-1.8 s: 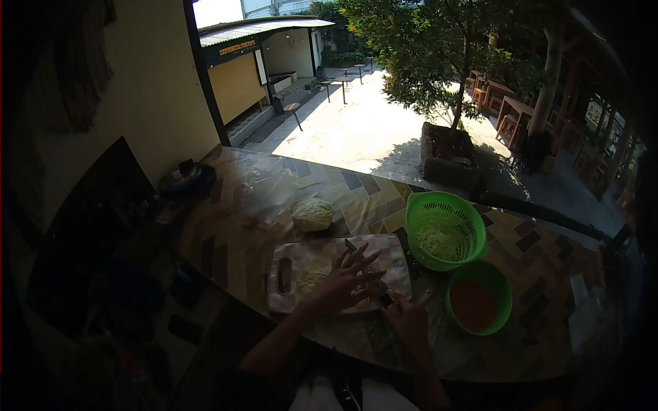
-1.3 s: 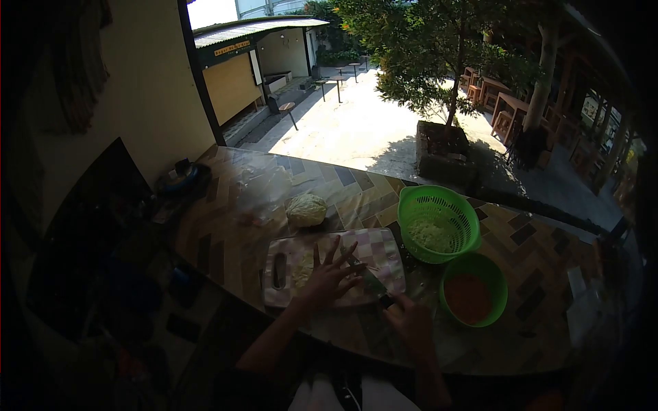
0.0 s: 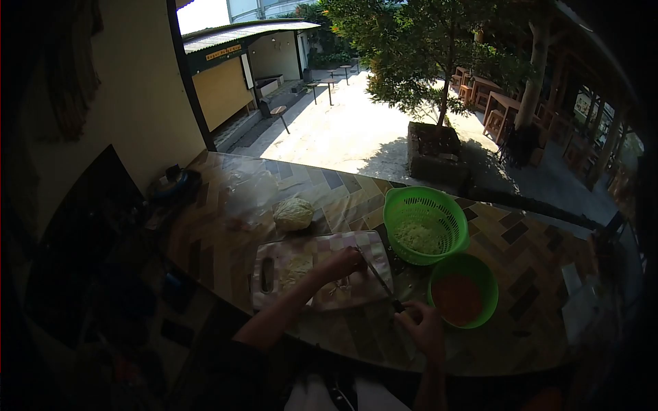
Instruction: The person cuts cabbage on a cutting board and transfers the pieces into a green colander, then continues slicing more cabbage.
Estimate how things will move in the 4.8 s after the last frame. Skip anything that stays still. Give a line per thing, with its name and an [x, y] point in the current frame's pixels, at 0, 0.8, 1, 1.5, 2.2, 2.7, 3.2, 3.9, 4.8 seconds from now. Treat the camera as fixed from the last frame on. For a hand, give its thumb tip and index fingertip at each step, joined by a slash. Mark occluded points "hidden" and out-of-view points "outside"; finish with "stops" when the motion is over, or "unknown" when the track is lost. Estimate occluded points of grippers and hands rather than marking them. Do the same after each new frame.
black-handled kitchen knife: [383, 285] [373, 286] [373, 287] [365, 293] [367, 292] [365, 291] [361, 290] [353, 291] [354, 284]
left hand: [359, 268]/[362, 268] [328, 277]/[352, 272] [331, 281]/[348, 276] [332, 283]/[340, 280] [349, 288]/[353, 278] [342, 281]/[348, 271] [337, 284]/[341, 279] [331, 283]/[333, 278] [343, 282]/[341, 277]
right hand: [397, 317]/[404, 308] [387, 318]/[392, 309] [387, 320]/[393, 311] [378, 325]/[384, 317] [381, 323]/[387, 316] [377, 322]/[381, 316] [373, 322]/[379, 315] [364, 321]/[371, 313] [366, 302]/[367, 298]

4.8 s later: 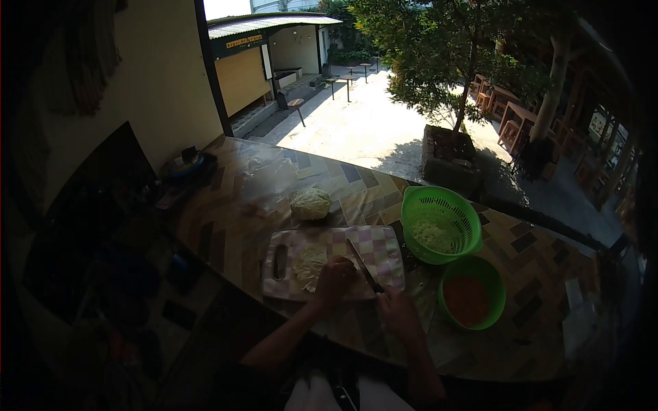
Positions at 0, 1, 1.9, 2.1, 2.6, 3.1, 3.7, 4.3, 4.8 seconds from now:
left hand: [357, 274]/[355, 269] [352, 274]/[353, 270] [345, 267]/[348, 260] [343, 260]/[347, 256] [349, 264]/[355, 260] [347, 265]/[347, 261] [349, 275]/[347, 267] [351, 276]/[350, 268] [349, 276]/[353, 270]
right hand: [379, 295]/[380, 291] [373, 303]/[376, 295] [384, 297]/[386, 290] [383, 303]/[383, 297] [389, 301]/[391, 294] [386, 303]/[388, 295] [386, 306]/[387, 298] [380, 305]/[382, 295] [374, 305]/[376, 297]

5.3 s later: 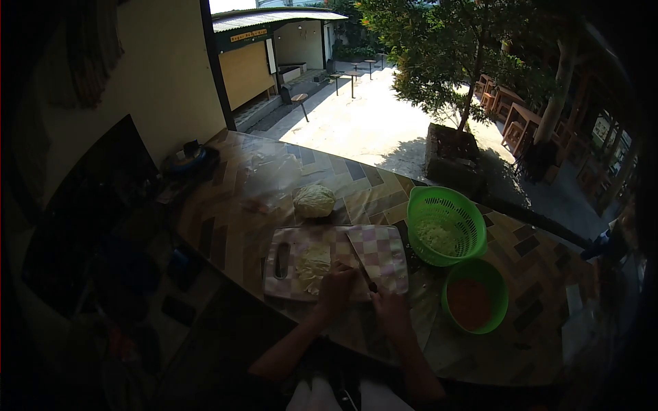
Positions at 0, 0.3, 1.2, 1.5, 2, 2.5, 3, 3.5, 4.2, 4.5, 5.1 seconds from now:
black-handled kitchen knife: [365, 271] [363, 277] [364, 272] [356, 270] [354, 272] [353, 276] [350, 279] [348, 281] [346, 273] [345, 283] [342, 283]
left hand: [352, 278]/[357, 272] [350, 279]/[356, 271] [349, 280]/[353, 274] [346, 280]/[349, 276] [346, 282]/[349, 277] [345, 283]/[348, 278] [341, 281]/[344, 278] [339, 280]/[342, 278] [335, 282]/[341, 277] [333, 280]/[338, 276] [336, 274]/[332, 272]
right hand: [374, 295]/[377, 293] [369, 305]/[373, 303] [368, 293]/[371, 293] [360, 297]/[365, 294] [358, 300]/[364, 302] [356, 303]/[361, 302] [354, 305]/[359, 307] [351, 306]/[358, 304] [350, 298]/[356, 299] [348, 310]/[356, 312] [343, 310]/[352, 311]

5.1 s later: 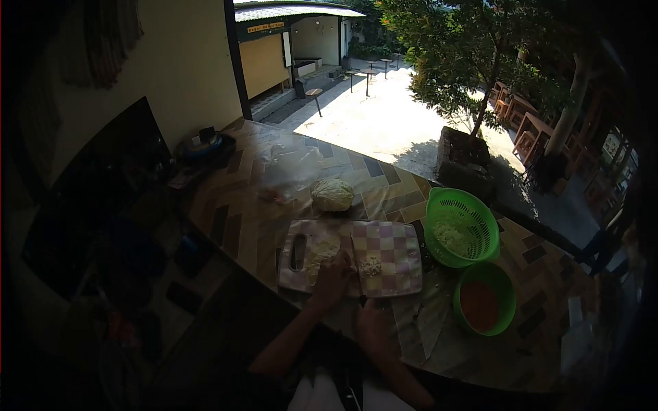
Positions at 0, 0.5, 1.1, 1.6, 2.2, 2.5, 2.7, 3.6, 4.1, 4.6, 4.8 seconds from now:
black-handled kitchen knife: [359, 278] [358, 278] [366, 271] [365, 274] [362, 272] [370, 265] [372, 273] [380, 262] [381, 267] [393, 260] [391, 263]
left hand: [354, 269]/[350, 267] [350, 271]/[346, 268] [356, 270]/[354, 268] [350, 274]/[352, 273] [353, 274]/[351, 273] [352, 273]/[351, 269] [359, 269]/[359, 266] [372, 269]/[370, 267] [377, 269]/[375, 263] [369, 258]/[376, 254] [371, 262]/[378, 259]
right hand: [358, 305]/[367, 307] [358, 303]/[366, 306] [370, 298]/[378, 298] [367, 300]/[375, 301] [364, 299]/[374, 301] [378, 290]/[386, 287] [380, 299]/[388, 296] [387, 285]/[394, 280] [389, 291]/[395, 289] [400, 283]/[403, 284] [396, 287]/[401, 289]

